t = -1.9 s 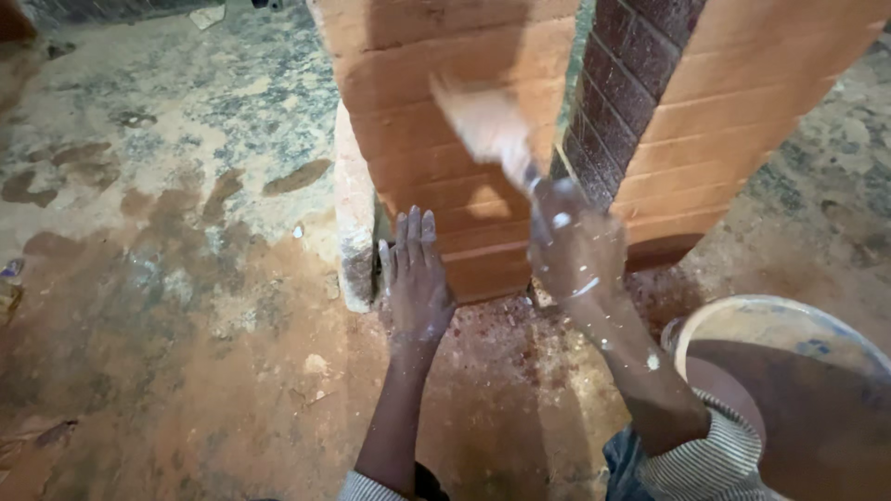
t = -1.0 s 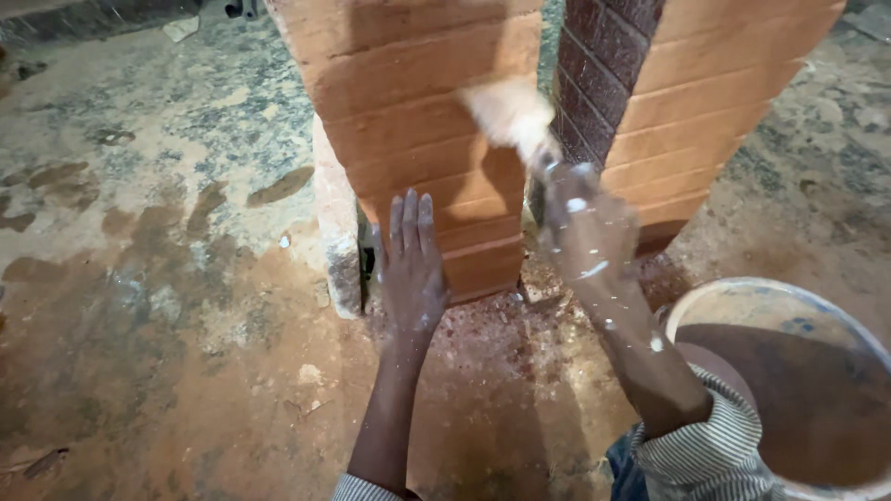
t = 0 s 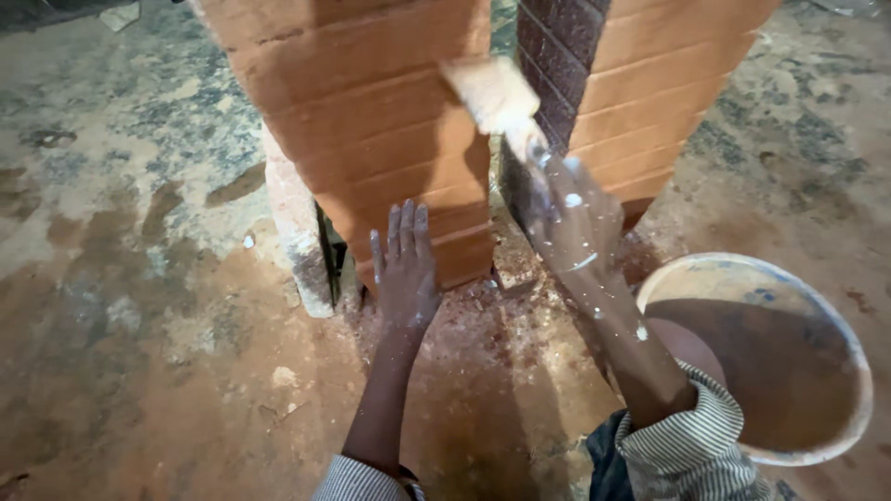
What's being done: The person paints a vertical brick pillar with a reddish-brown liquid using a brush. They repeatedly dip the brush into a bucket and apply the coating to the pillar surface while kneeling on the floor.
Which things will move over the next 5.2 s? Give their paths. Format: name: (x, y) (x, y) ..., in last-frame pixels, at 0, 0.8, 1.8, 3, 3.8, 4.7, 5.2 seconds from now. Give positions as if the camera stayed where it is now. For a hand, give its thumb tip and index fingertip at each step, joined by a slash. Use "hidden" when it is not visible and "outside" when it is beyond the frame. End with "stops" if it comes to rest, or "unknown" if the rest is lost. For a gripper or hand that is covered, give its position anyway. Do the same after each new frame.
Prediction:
wide paintbrush: (507, 111) (465, 247) (481, 265) (494, 213) (476, 249) (438, 241) (401, 120)
left hand: (418, 265)/(416, 208) (412, 267)/(408, 211) (422, 271)/(419, 215) (421, 266)/(427, 211) (403, 267)/(401, 208) (386, 275)/(381, 212) (368, 285)/(356, 220)
right hand: (546, 200)/(539, 157) (483, 286)/(488, 257) (493, 271)/(497, 257) (513, 243)/(525, 224) (493, 263)/(502, 263) (459, 271)/(459, 241) (443, 201)/(459, 162)

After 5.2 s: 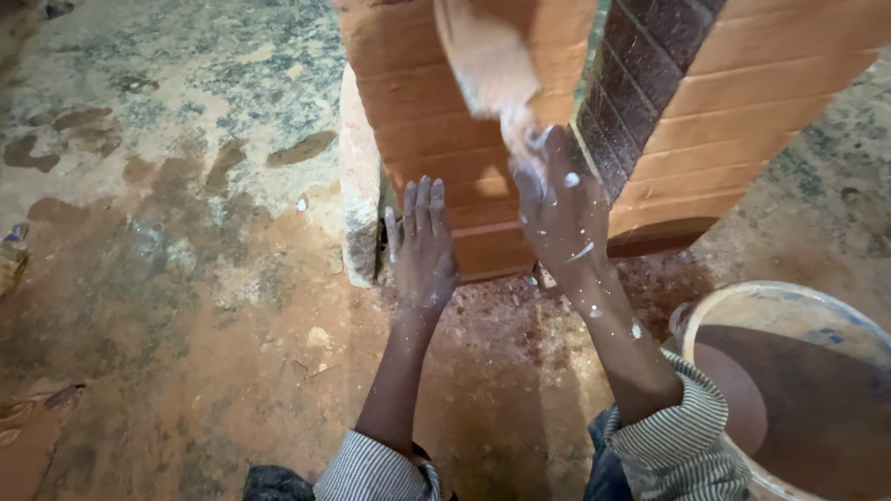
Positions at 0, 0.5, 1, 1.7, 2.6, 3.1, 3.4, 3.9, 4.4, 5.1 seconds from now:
wide paintbrush: (501, 84) (463, 243) (474, 89) (508, 136) (564, 195) outside outside (769, 382) (755, 406) outside
left hand: (434, 250)/(432, 183) (417, 246)/(412, 180) (420, 247)/(415, 181) (439, 245)/(439, 180) (527, 224)/(537, 186) (693, 374)/(711, 318) (732, 374)/(709, 314) (712, 398)/(666, 365) (716, 394)/(683, 369) (734, 395)/(698, 374)
right hand: (530, 173)/(551, 135) (479, 275)/(481, 248) (495, 172)/(513, 157) (527, 188)/(536, 178) (591, 322)/(603, 308) (828, 492)/(879, 479) outside (833, 418)/(851, 400) (845, 427)/(853, 409) outside

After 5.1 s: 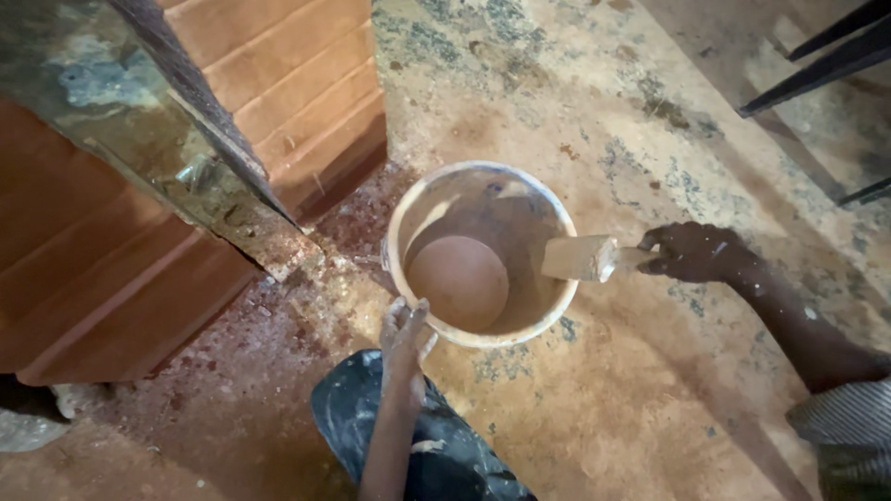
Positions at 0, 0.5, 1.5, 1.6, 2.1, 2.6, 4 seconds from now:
wide paintbrush: (596, 259) (607, 249) (602, 278) (609, 278) (636, 265) (612, 258) hidden
left hand: (423, 306)/(404, 297) (423, 308)/(407, 301) (410, 312)/(410, 299) (410, 313)/(410, 299) (413, 318)/(404, 303) (480, 368)/(438, 332) unknown
right hand: (642, 271)/(647, 252) (655, 261)/(657, 241) (688, 296)/(659, 281) (697, 295)/(670, 280) (721, 306)/(706, 281) (633, 354)/(620, 341) unknown

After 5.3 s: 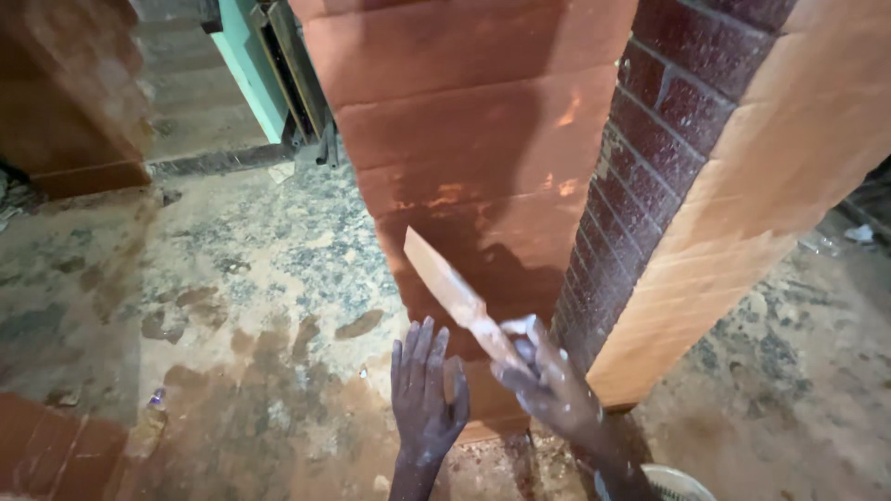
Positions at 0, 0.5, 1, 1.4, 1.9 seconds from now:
wide paintbrush: (461, 299) (657, 277) (508, 258) (397, 303) (458, 248)
left hand: (456, 369)/(441, 333) (462, 345)/(452, 307) (434, 361)/(413, 321) (397, 370)/(377, 334) (422, 329)/(410, 289)
right hand: (506, 374)/(505, 340) (653, 350)/(678, 323) (499, 339)/(530, 307) (418, 371)/(432, 323) (497, 307)/(492, 289)

